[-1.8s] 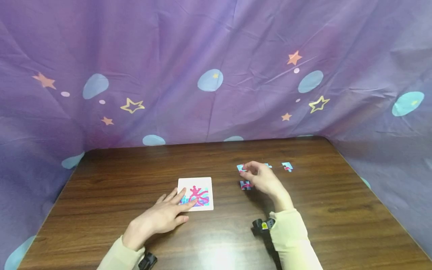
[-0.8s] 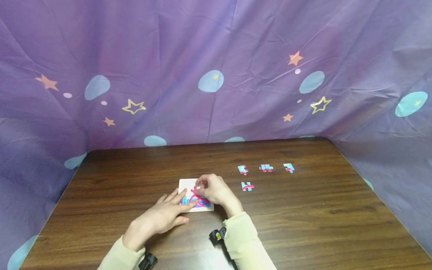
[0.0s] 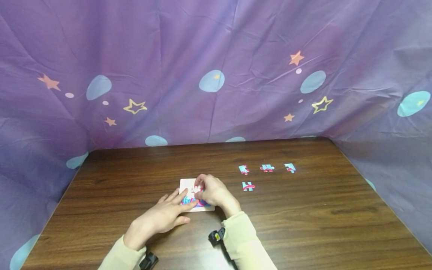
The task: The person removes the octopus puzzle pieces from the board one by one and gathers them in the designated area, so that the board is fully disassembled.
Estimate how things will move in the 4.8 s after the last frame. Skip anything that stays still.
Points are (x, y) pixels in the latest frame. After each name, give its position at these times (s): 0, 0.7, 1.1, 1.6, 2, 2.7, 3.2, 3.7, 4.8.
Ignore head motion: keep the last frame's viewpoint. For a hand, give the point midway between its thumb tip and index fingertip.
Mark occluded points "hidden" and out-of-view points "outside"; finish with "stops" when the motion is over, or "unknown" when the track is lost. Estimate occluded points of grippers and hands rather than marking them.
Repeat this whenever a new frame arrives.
mostly red puzzle piece: (196, 191) (198, 191) (201, 189) (205, 181) (219, 175) (257, 180) (274, 185) (273, 185) hidden
right hand: (202, 189) (202, 188) (205, 180) (209, 172) (222, 169) (259, 174) (277, 179) (276, 178) (255, 173)

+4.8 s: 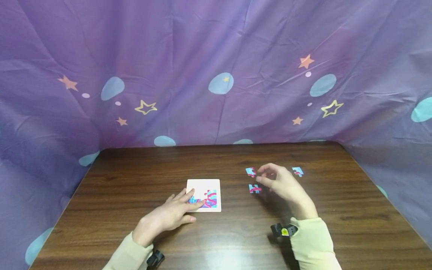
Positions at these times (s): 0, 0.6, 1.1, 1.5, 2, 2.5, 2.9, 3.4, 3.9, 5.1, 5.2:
blue and pink puzzle edge piece: (212, 194) (212, 194) (211, 194) (211, 193) (211, 193) (212, 186) (218, 178) (245, 175) (285, 177) (303, 189) (303, 188)
right hand: (262, 176) (222, 187) (215, 191) (215, 192) (219, 190) (220, 182) (227, 175) (252, 172) (290, 173) (308, 183) (308, 183)

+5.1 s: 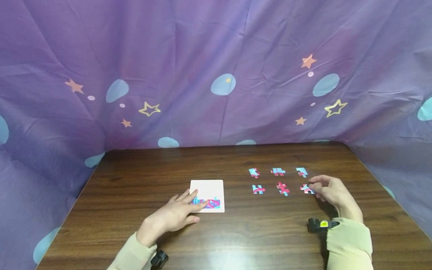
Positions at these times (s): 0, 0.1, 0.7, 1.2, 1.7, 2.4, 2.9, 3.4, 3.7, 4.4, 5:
blue puzzle corner piece: (196, 201) (196, 201) (196, 201) (196, 201) (196, 201) (195, 205) (195, 203) (200, 199) (203, 196) (229, 190) (262, 201)
left hand: (210, 209) (210, 208) (209, 208) (211, 209) (210, 215) (209, 216) (208, 216) (210, 214) (210, 212) (206, 208) (202, 205)
right hand: (312, 184) (312, 183) (310, 172) (278, 168) (230, 184) (204, 200) (205, 199) (208, 194) (211, 190) (235, 184) (265, 195)

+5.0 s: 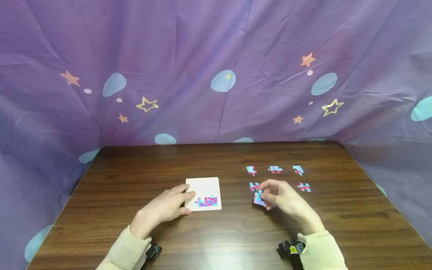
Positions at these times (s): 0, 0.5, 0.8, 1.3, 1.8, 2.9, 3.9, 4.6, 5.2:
blue puzzle corner piece: (260, 198) (260, 207) stops
pink and purple puzzle edge piece: (203, 202) (203, 202) (203, 202) (203, 202) (203, 202) (202, 203) (203, 202) (203, 199) (208, 189)
right hand: (263, 192) (263, 200) (264, 200) (265, 195) (254, 191) (210, 196) (208, 202) (209, 200) (212, 190)

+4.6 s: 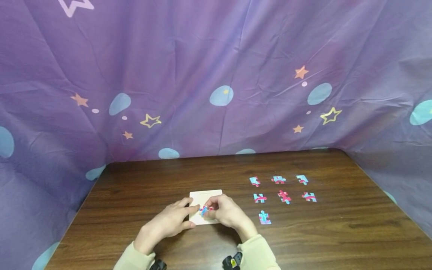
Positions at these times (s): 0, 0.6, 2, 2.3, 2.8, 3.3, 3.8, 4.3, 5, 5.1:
pink and purple puzzle edge piece: (206, 211) (211, 200) (290, 217) stops
right hand: (212, 211) (215, 201) (292, 212) (296, 213) (297, 209) (289, 203) (256, 200) (227, 204) (221, 210) (221, 210)

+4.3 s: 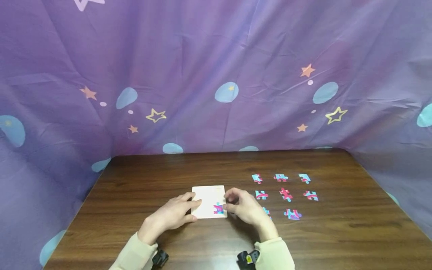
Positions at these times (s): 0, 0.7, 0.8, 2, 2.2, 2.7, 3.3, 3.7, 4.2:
pink and blue puzzle corner piece: (219, 208) (218, 209) (219, 208) (223, 205) (233, 201) (273, 201) (324, 210) (322, 217) (321, 214)
right hand: (230, 200) (223, 206) (223, 205) (227, 199) (237, 196) (276, 195) (323, 203) (322, 209) (326, 211)

